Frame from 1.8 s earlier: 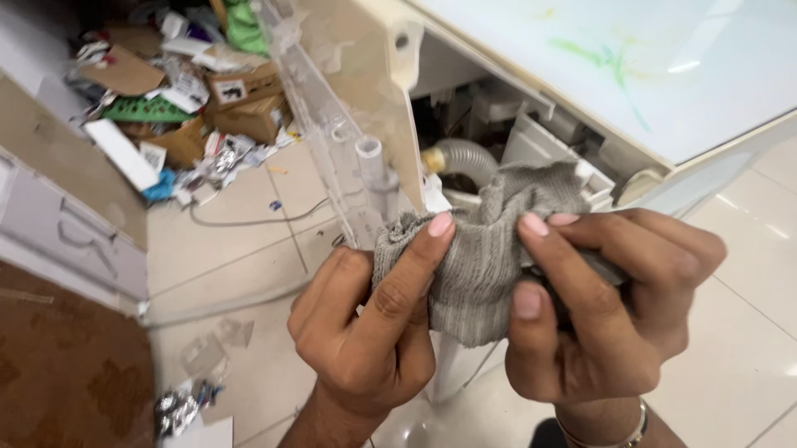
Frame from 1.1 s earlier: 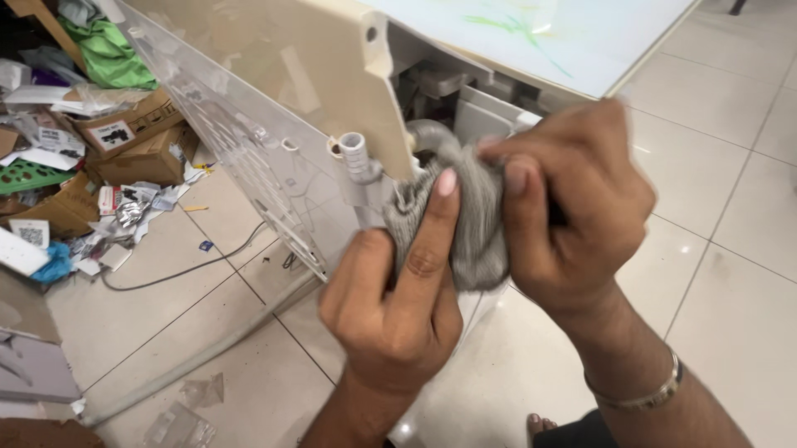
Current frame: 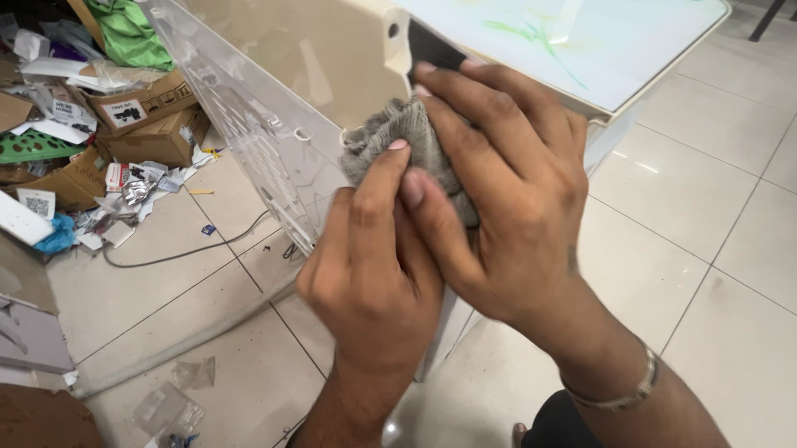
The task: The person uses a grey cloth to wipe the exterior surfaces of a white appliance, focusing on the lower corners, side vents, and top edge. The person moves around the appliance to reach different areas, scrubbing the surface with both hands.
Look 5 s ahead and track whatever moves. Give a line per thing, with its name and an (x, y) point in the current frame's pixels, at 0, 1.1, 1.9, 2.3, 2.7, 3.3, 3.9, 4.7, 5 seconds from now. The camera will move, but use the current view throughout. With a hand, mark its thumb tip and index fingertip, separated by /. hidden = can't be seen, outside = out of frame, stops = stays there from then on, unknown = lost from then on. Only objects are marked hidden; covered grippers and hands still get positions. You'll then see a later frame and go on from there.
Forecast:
grey knitted cloth: (408, 149) (381, 110) (394, 86) (455, 86) (422, 182) (433, 211) (415, 265) (430, 292) (428, 299)
left hand: (400, 195)/(388, 163) (381, 174)/(372, 114) (431, 160)/(421, 87) (483, 159)/(480, 70) (381, 248)/(381, 190) (365, 240)/(368, 206) (388, 281)/(367, 244) (393, 295)/(389, 267) (399, 302)/(394, 284)
right hand: (413, 184)/(434, 120) (376, 131)/(390, 45) (486, 124)/(496, 91) (470, 147)/(479, 139) (396, 251)/(415, 217) (438, 256)/(446, 242) (482, 247)/(480, 249) (465, 270)/(462, 284) (461, 272)/(459, 286)

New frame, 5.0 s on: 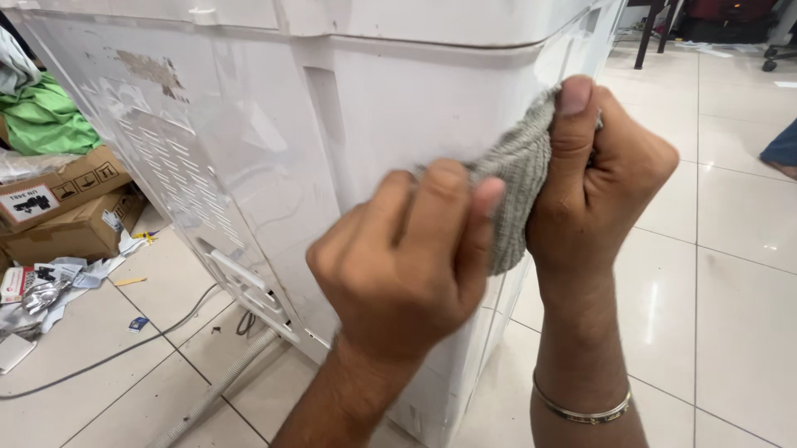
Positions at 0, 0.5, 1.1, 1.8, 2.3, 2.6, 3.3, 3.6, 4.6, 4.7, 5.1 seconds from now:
grey knitted cloth: (517, 177) (482, 241) (476, 287) (452, 291) (452, 316) (462, 341) (466, 357) (463, 367) (451, 388) (452, 388) (458, 394)
left hand: (478, 161)/(445, 165) (431, 208)/(425, 202) (438, 266)/(424, 257) (399, 251)/(397, 265) (404, 297)/(399, 304) (422, 317)/(413, 328) (418, 339)/(413, 355) (422, 353)/(417, 364) (422, 374)/(418, 378) (427, 381)/(411, 376) (433, 388)/(421, 385)
right hand: (579, 88)/(549, 171) (596, 181)/(556, 236) (550, 212)/(539, 272) (528, 223)/(523, 275) (512, 251)/(509, 295) (515, 275)/(511, 315) (504, 303)/(502, 337) (500, 308)/(498, 340) (486, 342)/(490, 368) stops

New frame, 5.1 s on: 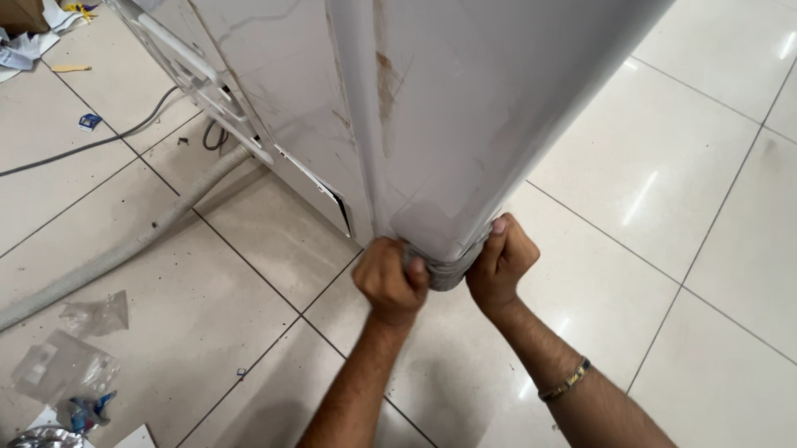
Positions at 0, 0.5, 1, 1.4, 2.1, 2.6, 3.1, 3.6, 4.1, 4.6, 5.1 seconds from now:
grey knitted cloth: (448, 269) (456, 274) (432, 276) (442, 275) (437, 278) (436, 278) (429, 282) (432, 287) stops
left hand: (419, 259)/(405, 250) (423, 266)/(409, 265) (398, 252)/(399, 256) (413, 266)/(411, 269) (404, 258)/(403, 262) (399, 263)/(400, 266) (402, 264)/(403, 269) (399, 267)/(400, 270) (404, 280)/(408, 286) (399, 268)/(405, 276) (403, 273)/(412, 280)
right hand: (501, 215)/(492, 246) (493, 224)/(489, 253) (477, 239)/(475, 262) (488, 232)/(474, 253) (480, 238)/(464, 258) (475, 243)/(456, 263) (468, 251)/(452, 268) (467, 252)/(452, 267) (459, 258)/(447, 274) (456, 261)/(447, 280) (467, 254)/(453, 264)

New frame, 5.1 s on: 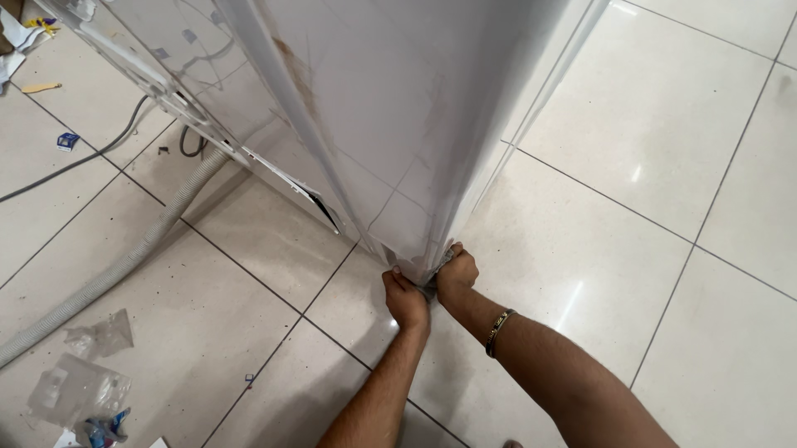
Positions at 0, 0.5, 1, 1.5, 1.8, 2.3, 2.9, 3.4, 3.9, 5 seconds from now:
grey knitted cloth: (430, 283) (432, 286) (451, 267) (467, 254) (451, 272) (408, 290) (388, 267) (370, 258) (374, 269) (390, 272)
left hand: (396, 270)/(407, 275) (416, 278)/(419, 279) (463, 292)/(453, 283) (480, 277)/(461, 265) (456, 296)/(449, 284) (388, 275)/(385, 265) (375, 268)/(374, 264) (360, 255)/(346, 241) (366, 259)/(356, 258) (376, 266)/(367, 260)
right hand: (461, 242)/(449, 253) (441, 269)/(445, 260) (460, 248)/(447, 252) (479, 227)/(461, 226) (459, 253)/(452, 246) (420, 292)/(414, 291) (396, 281)/(379, 279) (390, 278)/(377, 270) (384, 282)/(369, 280) (400, 281)/(390, 272)

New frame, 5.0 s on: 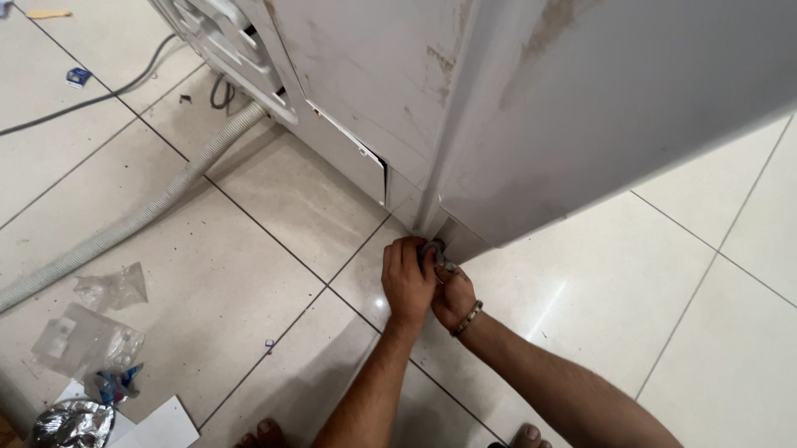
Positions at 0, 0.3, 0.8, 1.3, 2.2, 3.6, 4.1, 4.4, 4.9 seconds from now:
grey knitted cloth: (436, 255) (430, 266) (447, 267) (413, 251) (414, 245) hidden hidden hidden hidden
left hand: (429, 248)/(421, 241) (411, 260)/(407, 252) (433, 260)/(429, 255) (391, 232)/(386, 226) (397, 233)/(394, 229) unknown
right hand: (439, 264)/(429, 255) (447, 269)/(446, 265) (469, 266)/(476, 254) (423, 263)/(420, 256) (417, 247)/(405, 236) unknown

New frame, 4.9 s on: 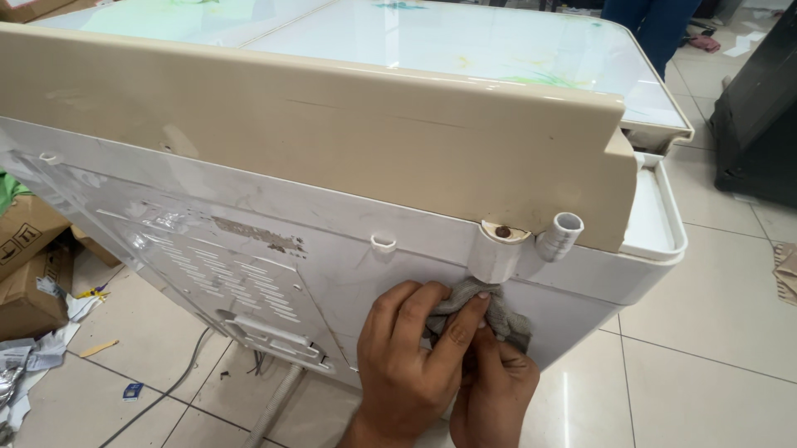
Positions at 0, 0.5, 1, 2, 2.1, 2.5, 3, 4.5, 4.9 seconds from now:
grey knitted cloth: (488, 311) (488, 326) (499, 370) (567, 286) (549, 269) (515, 248) (502, 240) (354, 184) (692, 295)
left hand: (466, 325)/(479, 293) (471, 337)/(478, 301) (474, 389)/(483, 363) (476, 306)/(490, 258) (475, 298)/(484, 250) (474, 287)/(474, 240) (437, 266)/(437, 205) (316, 244)/(297, 184) (530, 321)/(564, 252)
right hand: (483, 324)/(462, 337) (481, 343)/(460, 363) (490, 376)/(480, 389) (539, 305)/(581, 295) (519, 292)/(572, 273) (526, 255)/(549, 267) (439, 277)/(605, 187) (338, 198)/(337, 190) (617, 286)/(721, 264)

